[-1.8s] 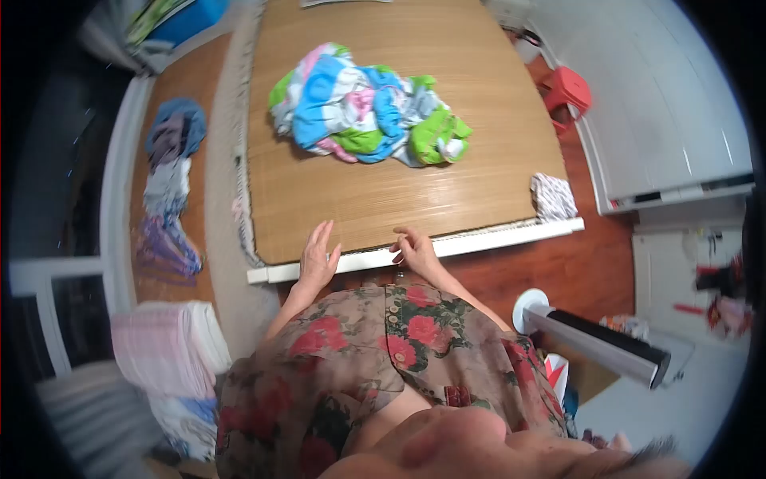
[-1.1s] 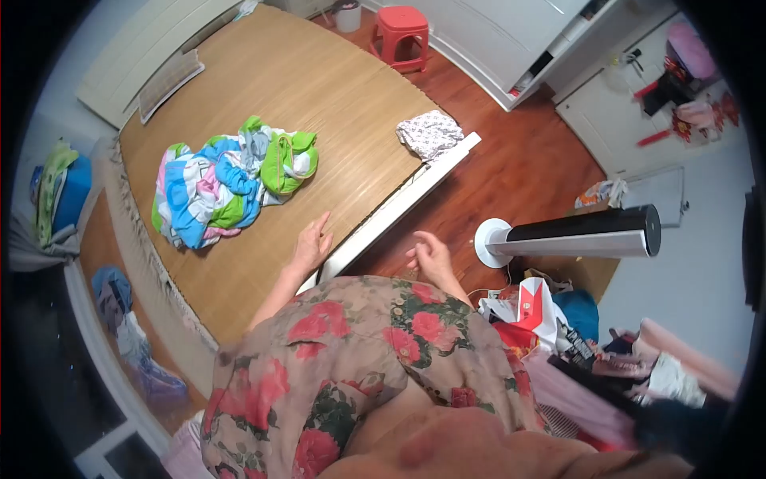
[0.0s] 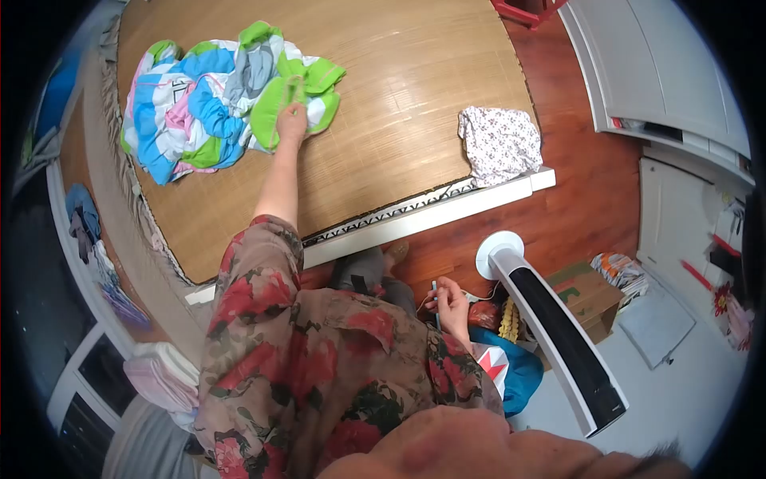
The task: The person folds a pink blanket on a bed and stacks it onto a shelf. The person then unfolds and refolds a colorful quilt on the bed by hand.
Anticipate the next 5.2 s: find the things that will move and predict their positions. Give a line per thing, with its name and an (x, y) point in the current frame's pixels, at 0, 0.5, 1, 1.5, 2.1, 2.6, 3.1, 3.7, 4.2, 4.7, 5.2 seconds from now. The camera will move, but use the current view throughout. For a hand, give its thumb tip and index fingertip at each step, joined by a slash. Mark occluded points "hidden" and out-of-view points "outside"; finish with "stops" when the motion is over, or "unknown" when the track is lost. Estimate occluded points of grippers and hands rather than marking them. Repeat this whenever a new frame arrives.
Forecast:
colorful striped quilt cover: (225, 105) (270, 137) (282, 136) (251, 142) (232, 194) (242, 182) (236, 175) (306, 128) (309, 112) (317, 102) (309, 107)
left hand: (304, 108)/(298, 109) (412, 291)/(416, 285) (412, 303)/(390, 255) (251, 271)/(262, 254) (203, 367)/(205, 361) (228, 285)/(216, 277) (319, 212)/(341, 193) (473, 180)/(494, 191) (429, 123)/(455, 141) (490, 96)/(496, 100) (458, 125)/(462, 125)
right hand: (442, 289)/(441, 279) (426, 223)/(404, 229) (433, 210)/(420, 198) (263, 310)/(263, 288) (246, 181)/(242, 156) (332, 212)/(327, 183) (357, 238)/(346, 228) (539, 261)/(542, 221) (601, 222)/(597, 205) (660, 164)/(656, 153) (667, 147)/(662, 138)

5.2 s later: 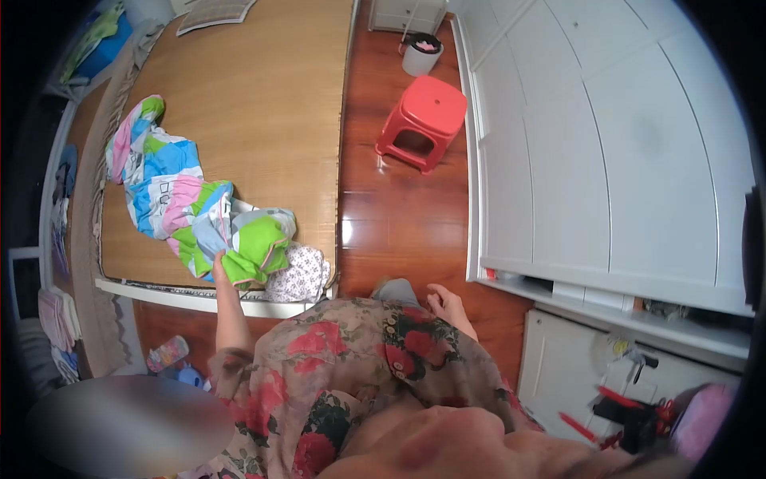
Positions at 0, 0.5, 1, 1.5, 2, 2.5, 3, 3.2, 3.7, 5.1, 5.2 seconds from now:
colorful striped quilt cover: (191, 204) (213, 161) (244, 89) (234, 47) outside outside (247, 26) (232, 36) (238, 25) (256, 60) (260, 65)
red plastic stool: (423, 122) (423, 122) (423, 122) (423, 122) hidden hidden hidden hidden hidden (399, 120) (385, 115)
left hand: (223, 248)/(234, 249) (240, 229)/(247, 232) (264, 131)/(279, 134) (261, 60)/(268, 67) outside/(292, 9) (281, 9)/(281, 18) (282, 91)/(256, 92) (291, 97)/(271, 94) outside (393, 102)/(397, 109) (374, 95)/(378, 102)
right hand: (430, 297)/(431, 287) (477, 175)/(473, 166) (386, 99)/(368, 87) (330, 80)/(301, 53) (298, 13)/outside outside outside outside outside (280, 81)/(270, 82) (291, 78)/(281, 80)

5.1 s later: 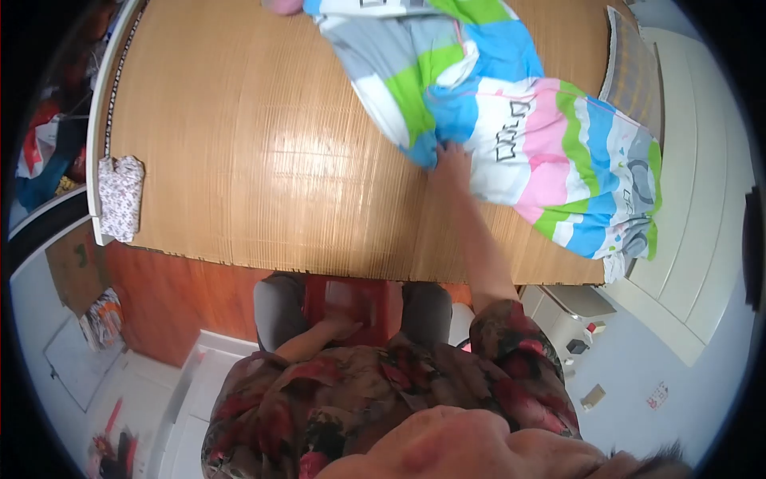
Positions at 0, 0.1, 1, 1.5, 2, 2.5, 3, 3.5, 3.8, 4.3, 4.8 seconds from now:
colorful striped quilt cover: (497, 126) (482, 131) (413, 175) (368, 238) (391, 298) (351, 397) (296, 375) (298, 334) (321, 452) (370, 428) (398, 366)
red plastic stool: (353, 309) (351, 303) (352, 280) stops
left hand: (359, 326)/(354, 323) (358, 318)/(353, 315) (130, 177)/(128, 161) (114, 259)/(115, 258) (172, 319)/(170, 301) (140, 461)/(137, 447) (145, 474)/(142, 467) (130, 435)/(129, 420) (140, 438)/(137, 422) (157, 477)/(155, 466) (303, 397)/(299, 376)
right hand: (430, 167)/(435, 146) (428, 190)/(431, 170) (431, 271)/(432, 251) (430, 288)/(428, 276) (416, 329)/(422, 317) (399, 332)/(407, 319) (375, 259)/(371, 239) (406, 262)/(414, 251) (504, 393)/(515, 380) (407, 384)/(413, 372) (419, 377)/(431, 366)

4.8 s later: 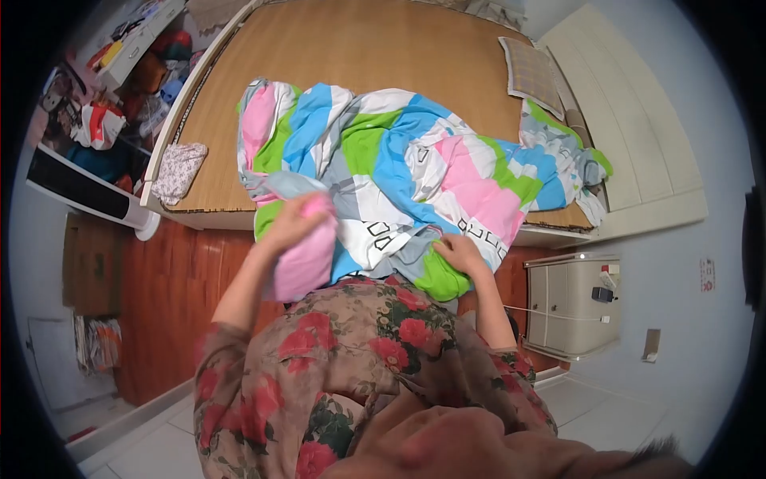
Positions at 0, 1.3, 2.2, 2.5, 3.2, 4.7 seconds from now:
colorful striped quilt cover: (401, 180) (354, 171) (350, 118) (349, 100) (364, 118) (393, 147)
left hand: (322, 213)/(321, 196) (290, 109)/(270, 100) (213, 46)/(203, 52) (200, 15)/(186, 17) (285, 199)/(260, 181) (330, 228)/(318, 190)
right hand: (433, 249)/(443, 248) (395, 220)/(395, 208) (425, 73)/(429, 67) (399, 9)/outside (399, 237)/(403, 207) (442, 242)/(438, 230)

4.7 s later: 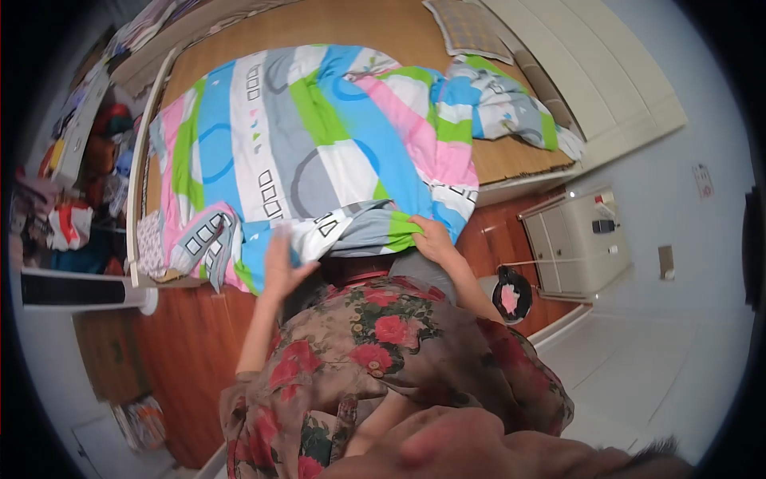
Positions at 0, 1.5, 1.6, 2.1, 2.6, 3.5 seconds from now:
colorful striped quilt cover: (335, 156) (353, 167) (349, 167) (321, 162) (325, 147) (356, 146)
left hand: (301, 257)/(276, 226) (268, 277)/(260, 270) (267, 280)/(259, 272) (280, 291)/(272, 285) (280, 277)/(267, 277) (286, 267)/(270, 263)
right hand: (415, 234)/(408, 223) (436, 229)/(429, 220) (436, 227)/(430, 219) (421, 210)/(420, 206) (443, 157)/(461, 155) (451, 216)/(441, 199)

